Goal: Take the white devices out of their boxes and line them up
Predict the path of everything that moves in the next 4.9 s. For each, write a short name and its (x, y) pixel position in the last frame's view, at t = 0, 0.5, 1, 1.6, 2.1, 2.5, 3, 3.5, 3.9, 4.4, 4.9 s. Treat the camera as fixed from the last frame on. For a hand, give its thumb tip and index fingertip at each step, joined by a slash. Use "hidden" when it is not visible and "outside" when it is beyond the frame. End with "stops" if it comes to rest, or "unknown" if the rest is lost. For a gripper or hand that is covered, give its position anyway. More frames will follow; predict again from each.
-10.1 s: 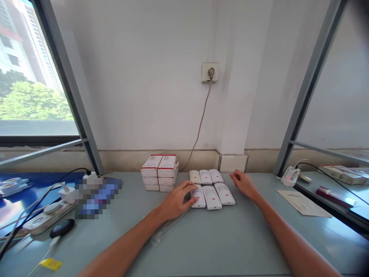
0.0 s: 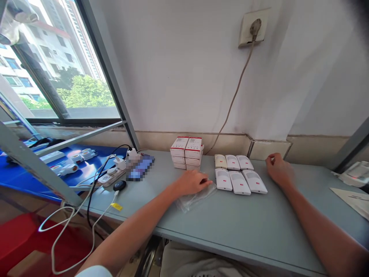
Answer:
white device with red logo: (254, 182) (254, 182) (254, 182) (254, 182) (254, 182) (254, 182) (255, 182) (269, 186) (258, 154) (226, 164) (224, 168)
clear plastic bag: (196, 197) (196, 197) (196, 197) (196, 197) (196, 197) (196, 197) (195, 197) (197, 195) (201, 191) stops
left hand: (211, 183)/(203, 187) (209, 180)/(202, 184) (209, 178)/(201, 183) (210, 179)/(201, 184) (212, 183)/(201, 184) (210, 186)/(200, 185) (205, 181)/(202, 184) (210, 171)/(208, 173) (209, 168)/(209, 170) stops
right hand: (268, 159)/(268, 158) (270, 158)/(269, 158) (272, 158)/(270, 159) (272, 158)/(270, 159) (272, 158)/(270, 159) (268, 155)/(266, 158) (245, 170)/(258, 176) (253, 179)/(262, 177) (262, 140)/(263, 148) (230, 155)/(230, 161) (229, 156)/(231, 161)

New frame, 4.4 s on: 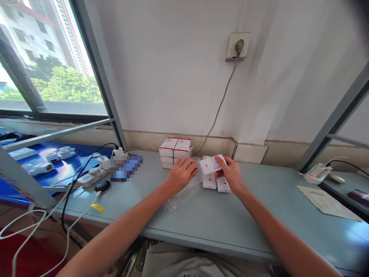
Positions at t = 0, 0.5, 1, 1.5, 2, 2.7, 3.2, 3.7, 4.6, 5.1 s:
white device with red logo: (211, 165) (209, 168) (206, 166) (197, 167) (194, 180) (197, 167) (204, 171) (220, 157) (223, 156) (245, 154)
clear plastic bag: (186, 190) (186, 190) (187, 191) (191, 185) (193, 188) (202, 164) (205, 171) (222, 157) (226, 156) (246, 154)
red and white cardboard box: (183, 148) (183, 148) (183, 148) (183, 148) (183, 148) (183, 148) (183, 148) (183, 147) (192, 147) (212, 159)
left hand: (197, 169)/(196, 170) (197, 169)/(196, 169) (204, 177)/(203, 163) (194, 158)/(201, 156) (197, 161)/(206, 176) (201, 169)/(200, 158) (206, 180)/(206, 161) (189, 159)/(190, 145) (187, 162)/(195, 159) (199, 179)/(207, 181)
right hand: (215, 156)/(215, 162) (214, 157)/(215, 162) (213, 158)/(218, 162) (203, 169)/(204, 161) (209, 165)/(208, 169) (212, 162)/(215, 160) (212, 160)/(210, 174) (233, 153)/(227, 163) (237, 152)/(230, 162) (250, 146)/(252, 158)

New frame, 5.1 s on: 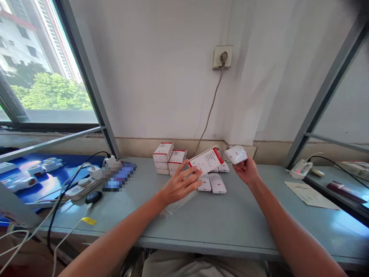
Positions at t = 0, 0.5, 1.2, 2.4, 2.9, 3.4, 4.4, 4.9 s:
white device with red logo: (236, 155) (236, 161) (225, 156) hidden hidden hidden hidden hidden
clear plastic bag: (236, 155) (236, 160) (227, 155) hidden hidden hidden hidden hidden
red and white cardboard box: (206, 162) (211, 168) (207, 165) (202, 175) (200, 182) (200, 181) (200, 184) (191, 168)
left hand: (194, 182)/(202, 184) (199, 188)/(203, 192) (196, 184)/(200, 188) (204, 182)/(196, 158) (202, 174)/(195, 164) (201, 174)/(195, 162) (201, 176)/(197, 164) (188, 163)/(177, 158)
right hand: (240, 147)/(243, 158) (236, 150)/(242, 161) (231, 149)/(229, 158) (211, 160)/(217, 155) (207, 166)/(204, 165) (210, 162)/(211, 158) (209, 164)/(204, 167) (188, 193)/(195, 161)

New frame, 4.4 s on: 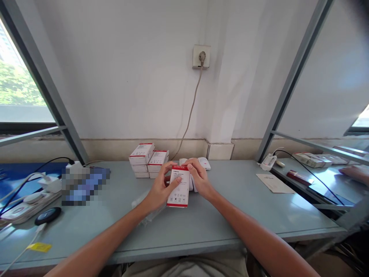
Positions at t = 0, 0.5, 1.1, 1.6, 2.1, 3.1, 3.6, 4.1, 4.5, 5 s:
white device with red logo: (198, 183) (198, 183) (198, 183) (198, 183) (198, 183) (198, 183) (202, 184) (195, 170) (186, 171) (187, 164)
red and white cardboard box: (179, 186) (169, 171) (220, 147) (229, 159) (228, 159) (230, 163) stops
clear plastic bag: (149, 211) (149, 211) (149, 211) (149, 211) (149, 211) (150, 211) (147, 199) (148, 199) (148, 199) (154, 196)
left hand: (181, 177)/(177, 165) (167, 164)/(156, 161) (178, 181)/(176, 182) (173, 186)/(167, 190) (172, 189)/(166, 191) (171, 189)/(167, 191) (174, 178)/(173, 181) (173, 176)/(175, 173) (174, 175)/(176, 176) (171, 173)/(174, 172)
right hand: (189, 164)/(184, 168) (168, 196)/(174, 162) (218, 155)/(224, 145) (227, 162)/(233, 159) (225, 163)/(232, 159) (211, 156)/(212, 156) (197, 175)/(204, 178) (196, 158)/(197, 164) (190, 163)/(194, 164) (193, 163)/(198, 159)

